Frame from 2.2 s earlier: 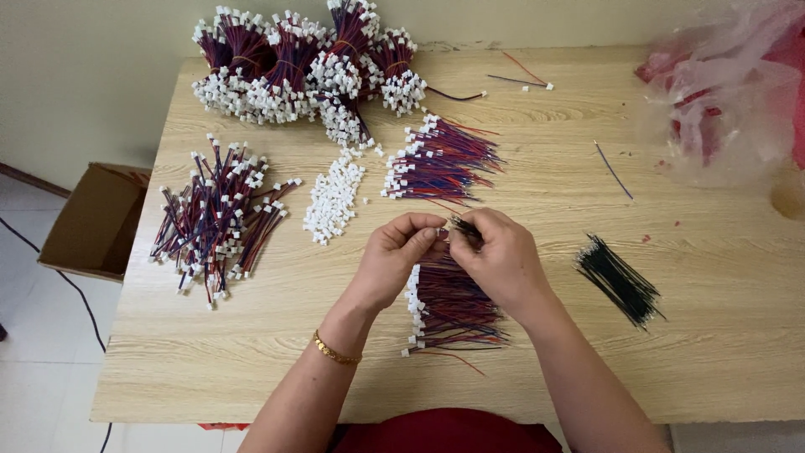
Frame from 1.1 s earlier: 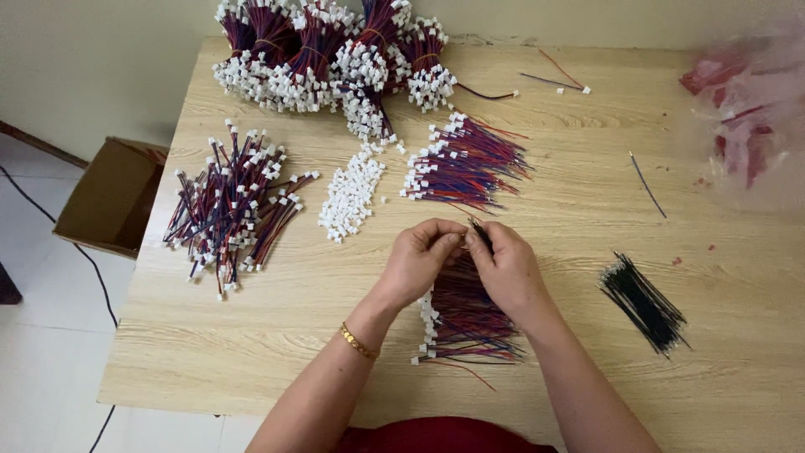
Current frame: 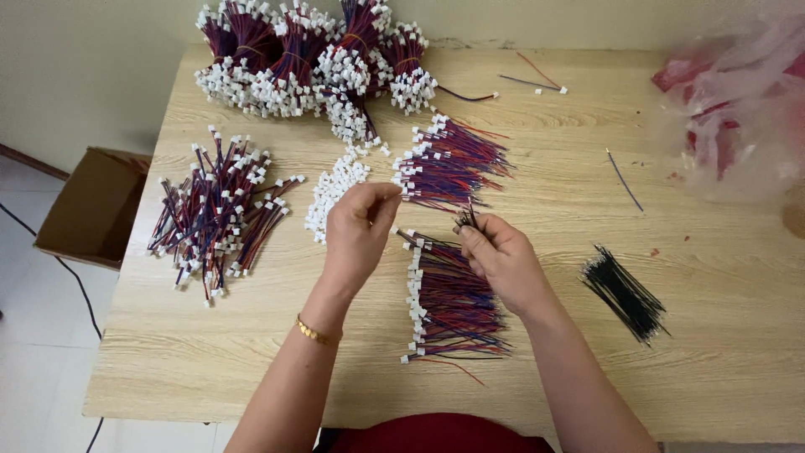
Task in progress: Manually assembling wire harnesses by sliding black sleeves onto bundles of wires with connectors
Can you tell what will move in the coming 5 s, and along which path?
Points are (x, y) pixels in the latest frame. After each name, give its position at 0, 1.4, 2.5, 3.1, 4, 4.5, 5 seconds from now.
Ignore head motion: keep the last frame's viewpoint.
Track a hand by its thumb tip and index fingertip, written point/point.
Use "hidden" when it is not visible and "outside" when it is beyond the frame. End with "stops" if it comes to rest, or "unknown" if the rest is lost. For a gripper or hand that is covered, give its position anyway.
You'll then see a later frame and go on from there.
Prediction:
bunch of black wires: (469, 221) (475, 238) (516, 190) (483, 208) (469, 240) (489, 245) (479, 244)
red and blue wire harness with white connector: (435, 208) (450, 242) (435, 238) (435, 238) hidden hidden hidden
left hand: (396, 198)/(399, 188) (431, 237)/(441, 229) (403, 185)/(395, 171) (408, 176)/(401, 169) (457, 250)/(458, 239) (448, 245)/(452, 238) (437, 239)/(440, 224)
right hand: (465, 228)/(461, 238) (458, 244)/(463, 241) (514, 196)/(496, 205) (483, 213)/(470, 227) (471, 245)/(463, 259) (468, 247)/(470, 251) (463, 248)/(467, 243)

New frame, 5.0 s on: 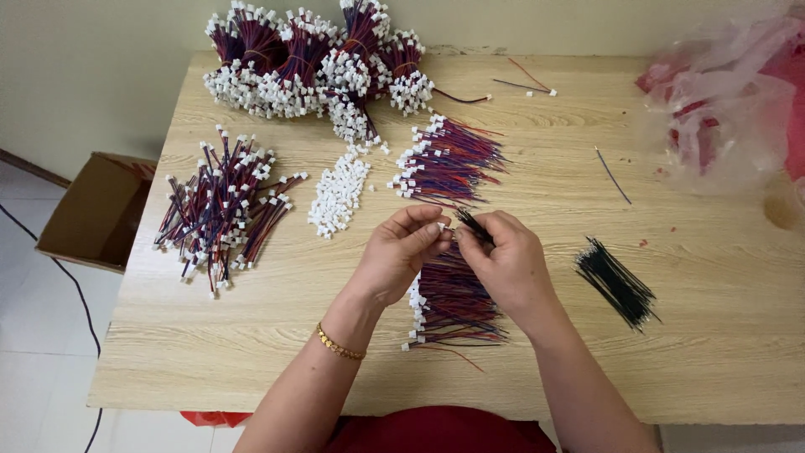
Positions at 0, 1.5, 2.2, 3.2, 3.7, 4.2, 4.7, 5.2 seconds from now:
bunch of black wires: (475, 228) (494, 194) (461, 223) (476, 226) (469, 232) (468, 230) (460, 229) (536, 183)
red and blue wire harness with white connector: (450, 232) (431, 228) hidden hidden hidden hidden hidden hidden
red and blue wire harness with white connector: hidden (436, 206) (455, 231) (450, 230) (447, 233) stops
left hand: (436, 226)/(438, 212) (397, 180)/(400, 174) (449, 228)/(448, 215) (439, 227)/(445, 209) (435, 229)/(441, 209) (436, 227)/(439, 205) (442, 232)/(445, 215) (408, 198)/(410, 186)
right hand: (460, 231)/(464, 228) (489, 201)/(476, 207) (460, 230)/(457, 233) (462, 227)/(464, 225) (455, 237)/(455, 232) (453, 234)/(455, 230) (453, 229)/(454, 229) (530, 186)/(510, 188)

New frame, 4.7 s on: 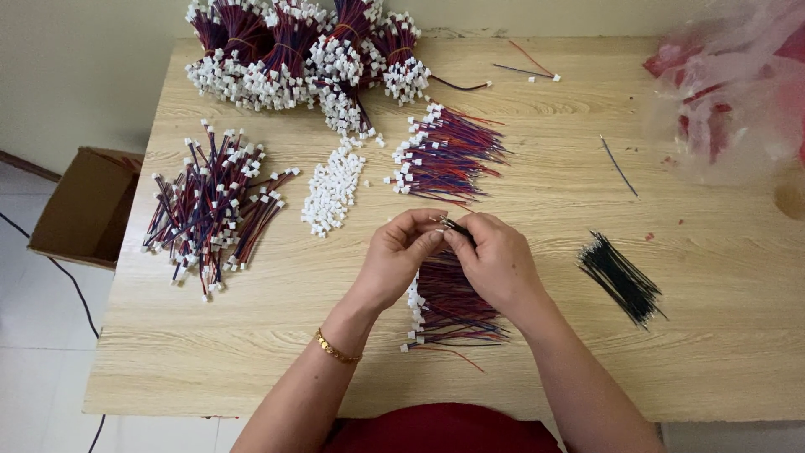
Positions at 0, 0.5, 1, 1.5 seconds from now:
bunch of black wires: (459, 230) (539, 181) (493, 196) (492, 202)
left hand: (440, 233)/(443, 214) (404, 195)/(406, 183) (422, 167)/(421, 162) (408, 164)/(405, 150)
right hand: (452, 230)/(453, 230) (533, 184)/(511, 186) (492, 196)/(485, 208) (489, 204)/(482, 212)

